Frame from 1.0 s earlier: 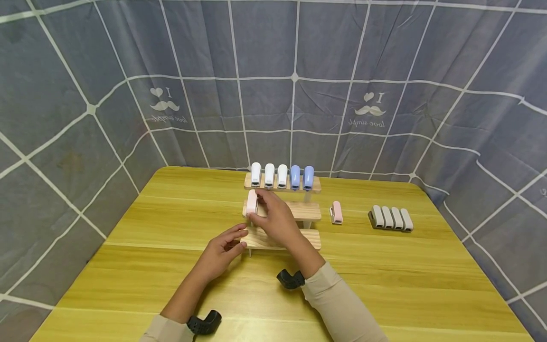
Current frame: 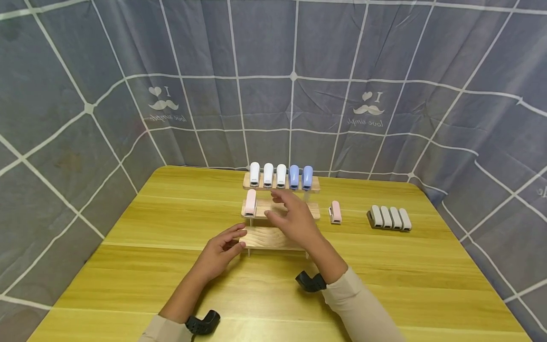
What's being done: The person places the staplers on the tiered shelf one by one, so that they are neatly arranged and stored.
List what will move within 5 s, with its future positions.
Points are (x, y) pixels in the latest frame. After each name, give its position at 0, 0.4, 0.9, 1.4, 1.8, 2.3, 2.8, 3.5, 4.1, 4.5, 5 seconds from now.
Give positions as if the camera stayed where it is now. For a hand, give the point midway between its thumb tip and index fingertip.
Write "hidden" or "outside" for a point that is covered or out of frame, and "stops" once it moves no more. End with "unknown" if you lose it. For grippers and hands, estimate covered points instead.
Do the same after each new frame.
right hand: (265, 202) (288, 197) (323, 201) (332, 206) (334, 207) (332, 209) (333, 210) (332, 210) (332, 211) (332, 212) (330, 216)

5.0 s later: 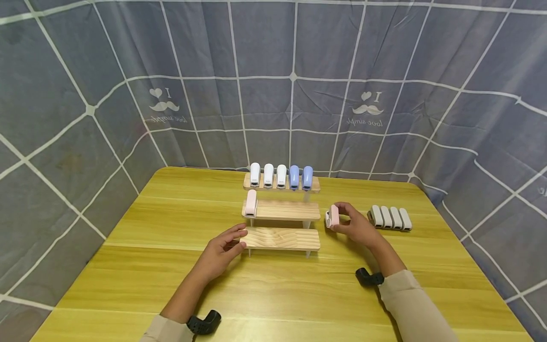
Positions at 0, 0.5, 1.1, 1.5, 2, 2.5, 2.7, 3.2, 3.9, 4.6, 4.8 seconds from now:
pink mini stapler: (333, 217) (333, 218) (330, 216) (327, 214) (327, 213) (316, 210) (309, 209) (292, 207) (272, 207) (266, 205) (265, 205)
right hand: (330, 216) (329, 217) (325, 214) (322, 214) (323, 212) (311, 210) (304, 209) (287, 207) (266, 206) (262, 204) (262, 204)

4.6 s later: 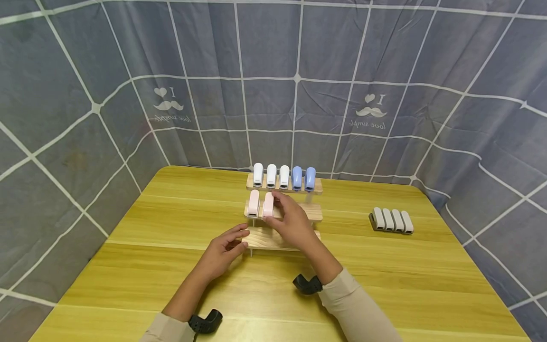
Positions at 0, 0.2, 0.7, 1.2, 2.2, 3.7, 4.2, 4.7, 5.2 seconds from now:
pale green mini stapler: (408, 222) (408, 222) (408, 222) (408, 222) (408, 222) (408, 222) (408, 220) (401, 221) (396, 221)
pale green mini stapler: (398, 220) (398, 220) (398, 220) (398, 220) (398, 220) (398, 220) (398, 220) (392, 218) (386, 218)
pale green mini stapler: (389, 219) (389, 219) (389, 219) (389, 219) (389, 219) (389, 219) (389, 219) (382, 217) (376, 215)
pale green mini stapler: (379, 219) (379, 219) (379, 219) (379, 219) (379, 219) (379, 219) (379, 219) (372, 215) (366, 213)
right hand: (265, 204) (264, 205) (264, 204) (264, 204) (294, 209) (403, 216) (402, 219) (397, 219) (392, 218)

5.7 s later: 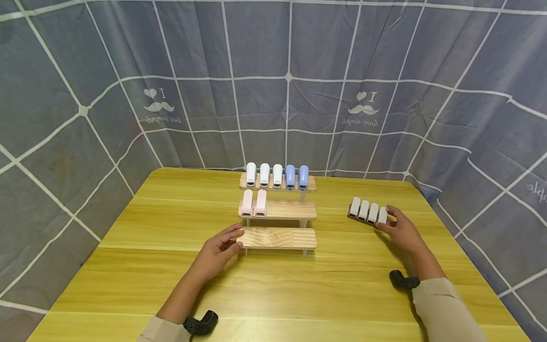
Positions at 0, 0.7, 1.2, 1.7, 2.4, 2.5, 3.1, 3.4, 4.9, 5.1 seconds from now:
pale green mini stapler: (382, 218) (380, 217) (380, 217) (384, 214) (379, 209) (377, 209) (364, 207) (355, 206) (289, 207) (283, 208)
right hand: (380, 214) (377, 215) (376, 215) (380, 211) (377, 207) (375, 207) (361, 206) (352, 205) (283, 207) (277, 207)

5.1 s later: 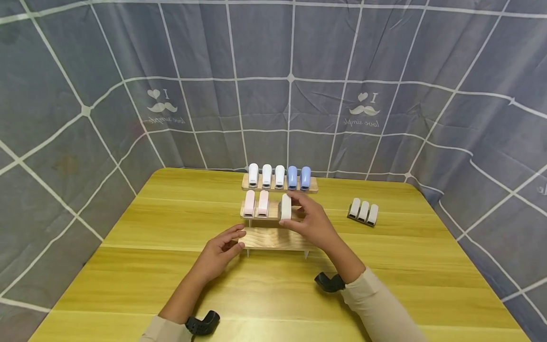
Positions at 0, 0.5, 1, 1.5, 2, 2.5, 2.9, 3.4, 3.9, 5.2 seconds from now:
right hand: (279, 207) (271, 207) (271, 207) (273, 207) (272, 206) (273, 206) (277, 208) (310, 206) (343, 205) (371, 209)

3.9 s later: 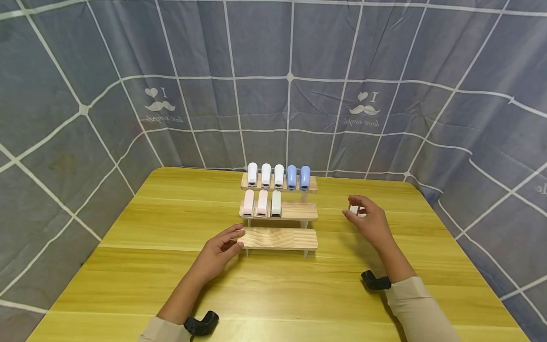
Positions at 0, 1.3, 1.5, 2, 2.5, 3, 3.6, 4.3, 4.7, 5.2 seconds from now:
pale green mini stapler: (372, 214) (372, 214) (372, 214) (371, 214) (374, 212) (375, 210) (368, 208) (351, 203) (336, 206) (322, 209)
right hand: (343, 205) (370, 208) (369, 209) (368, 211) (370, 209) (372, 207) (365, 206) (347, 201) (333, 205) (318, 208)

